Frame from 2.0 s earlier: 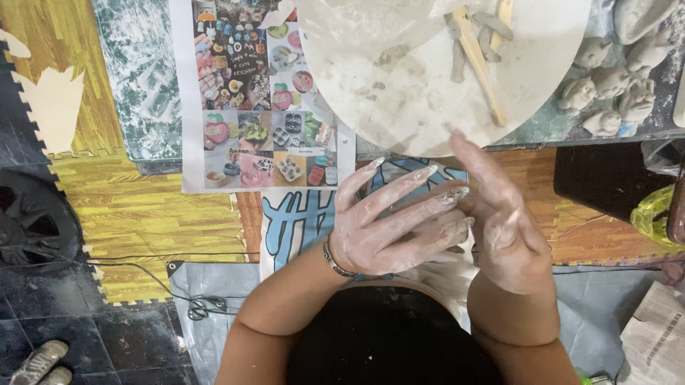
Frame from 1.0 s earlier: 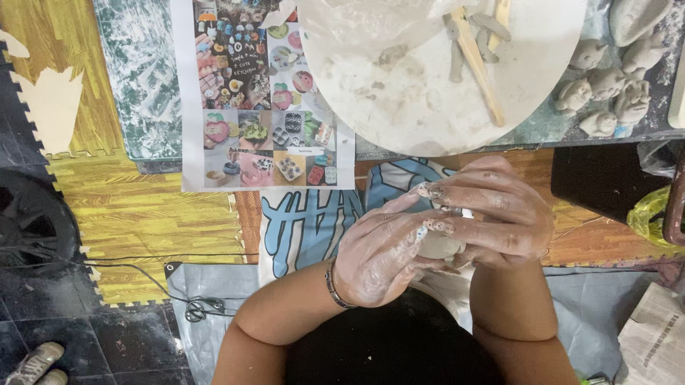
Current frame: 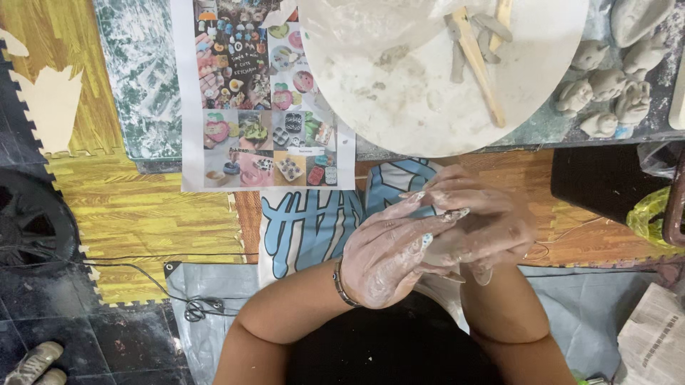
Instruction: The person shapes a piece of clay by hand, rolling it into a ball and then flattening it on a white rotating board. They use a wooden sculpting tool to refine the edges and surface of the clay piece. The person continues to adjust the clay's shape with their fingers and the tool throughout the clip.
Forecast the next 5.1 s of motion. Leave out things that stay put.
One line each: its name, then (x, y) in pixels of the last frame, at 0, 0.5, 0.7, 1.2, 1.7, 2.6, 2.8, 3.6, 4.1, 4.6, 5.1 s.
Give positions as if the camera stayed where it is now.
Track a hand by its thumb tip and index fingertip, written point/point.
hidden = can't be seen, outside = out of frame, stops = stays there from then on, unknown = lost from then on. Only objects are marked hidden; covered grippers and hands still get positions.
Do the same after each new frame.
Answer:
grey clay ball: (445, 244) (444, 238) (436, 230) (437, 228) (435, 228) (432, 229) (428, 226) (413, 212) (415, 206) (410, 197) (422, 208)
left hand: (435, 257)/(434, 234) (429, 242)/(434, 229) (420, 232)/(422, 218) (417, 237)/(421, 229) (409, 236)/(415, 231) (412, 243)/(442, 198) (408, 242)/(439, 202) (394, 199)/(419, 201) (398, 212)/(425, 186) (390, 201)/(413, 187) (400, 207)/(424, 200)
right hand: (490, 281)/(460, 254) (473, 236)/(437, 200) (455, 245)/(439, 205) (456, 218)/(423, 198) (469, 209)/(421, 189) (436, 246)/(488, 190) (451, 254)/(455, 194) (397, 240)/(429, 187) (414, 236)/(424, 188) (400, 233)/(415, 172) (427, 237)/(432, 179)

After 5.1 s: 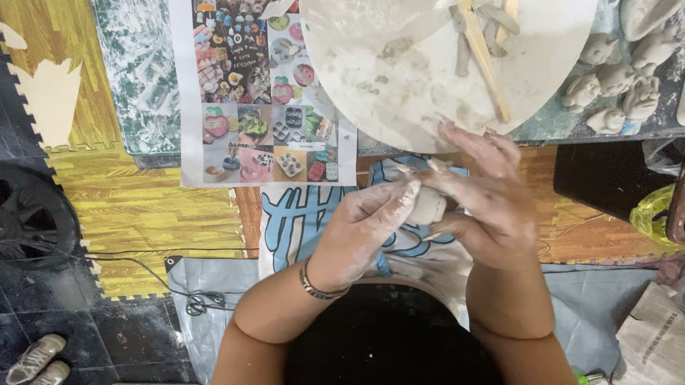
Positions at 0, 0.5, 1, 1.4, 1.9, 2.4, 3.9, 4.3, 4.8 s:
grey clay ball: (425, 204) (429, 199) (434, 204) (439, 201) (435, 203) (433, 210) (439, 187) (459, 142) (464, 120)
left hand: (402, 203)/(426, 197) (401, 208)/(422, 211) (411, 208)/(436, 199) (409, 208)/(425, 210) (413, 214)/(436, 194) (421, 228)/(431, 199) (424, 182)/(429, 169) (421, 157)/(410, 105) (422, 158)/(424, 107)
right hand: (430, 233)/(436, 174) (424, 241)/(434, 187) (432, 232)/(439, 208) (494, 241)/(480, 201) (444, 214)/(436, 176) (463, 208)/(441, 185) (414, 203)/(436, 147) (433, 159)/(462, 118) (447, 114)/(477, 122)

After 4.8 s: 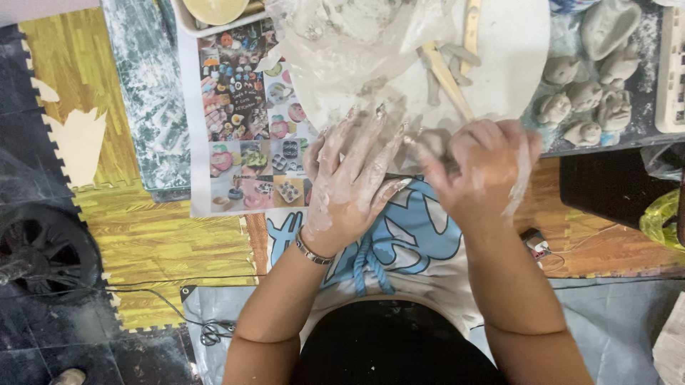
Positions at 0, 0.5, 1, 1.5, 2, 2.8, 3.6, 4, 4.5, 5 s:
grey clay ball: (432, 145) (417, 140) (407, 149) (443, 154) (496, 95) hidden hidden hidden (494, 116) (494, 116)
wooden sculpting tool: (449, 86) (449, 86) (449, 86) (449, 86) (449, 86) (449, 86) (423, 93) (393, 123) stops
small grey clay scraps: (449, 67) (449, 67) (449, 67) (449, 67) (449, 67) (444, 69) (435, 78) (395, 102) (380, 127) (375, 148)
left hand: (398, 182)/(393, 138) (371, 182)/(355, 138) (367, 178)/(348, 127) (367, 179)/(349, 127) (369, 182)/(349, 128) (369, 176)/(360, 136) (408, 109)/(411, 82) (364, 112)/(353, 91) (378, 143)/(370, 130) (370, 155)/(376, 150)
right hand: (417, 142)/(447, 146) (450, 153)/(485, 123) (394, 171)/(423, 117) (424, 159)/(468, 141) (464, 113)/(515, 73) (460, 97)/(461, 67) (436, 103)/(455, 69) (437, 105)/(452, 83) (396, 146)/(400, 134) (387, 163)/(381, 125)

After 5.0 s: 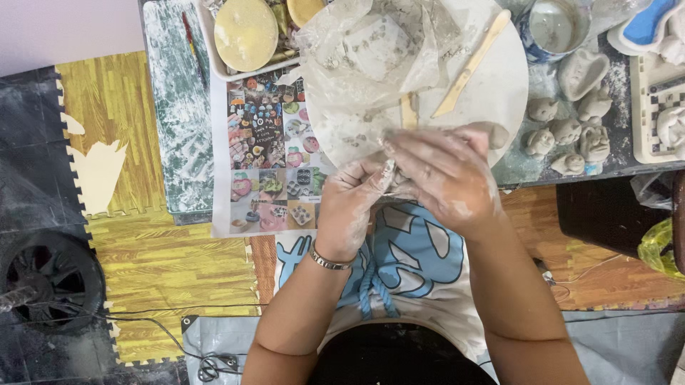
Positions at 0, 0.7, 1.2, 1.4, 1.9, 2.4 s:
left hand: (383, 172)/(388, 169) (380, 181)/(390, 167) (331, 198)/(328, 123) (355, 221)/(343, 122) (332, 204)/(361, 116) (360, 141)/(409, 124)
right hand: (399, 178)/(394, 144) (412, 179)/(409, 173) (391, 248)/(368, 194) (393, 249)/(373, 169) (377, 265)/(387, 172) (378, 297)/(393, 211)

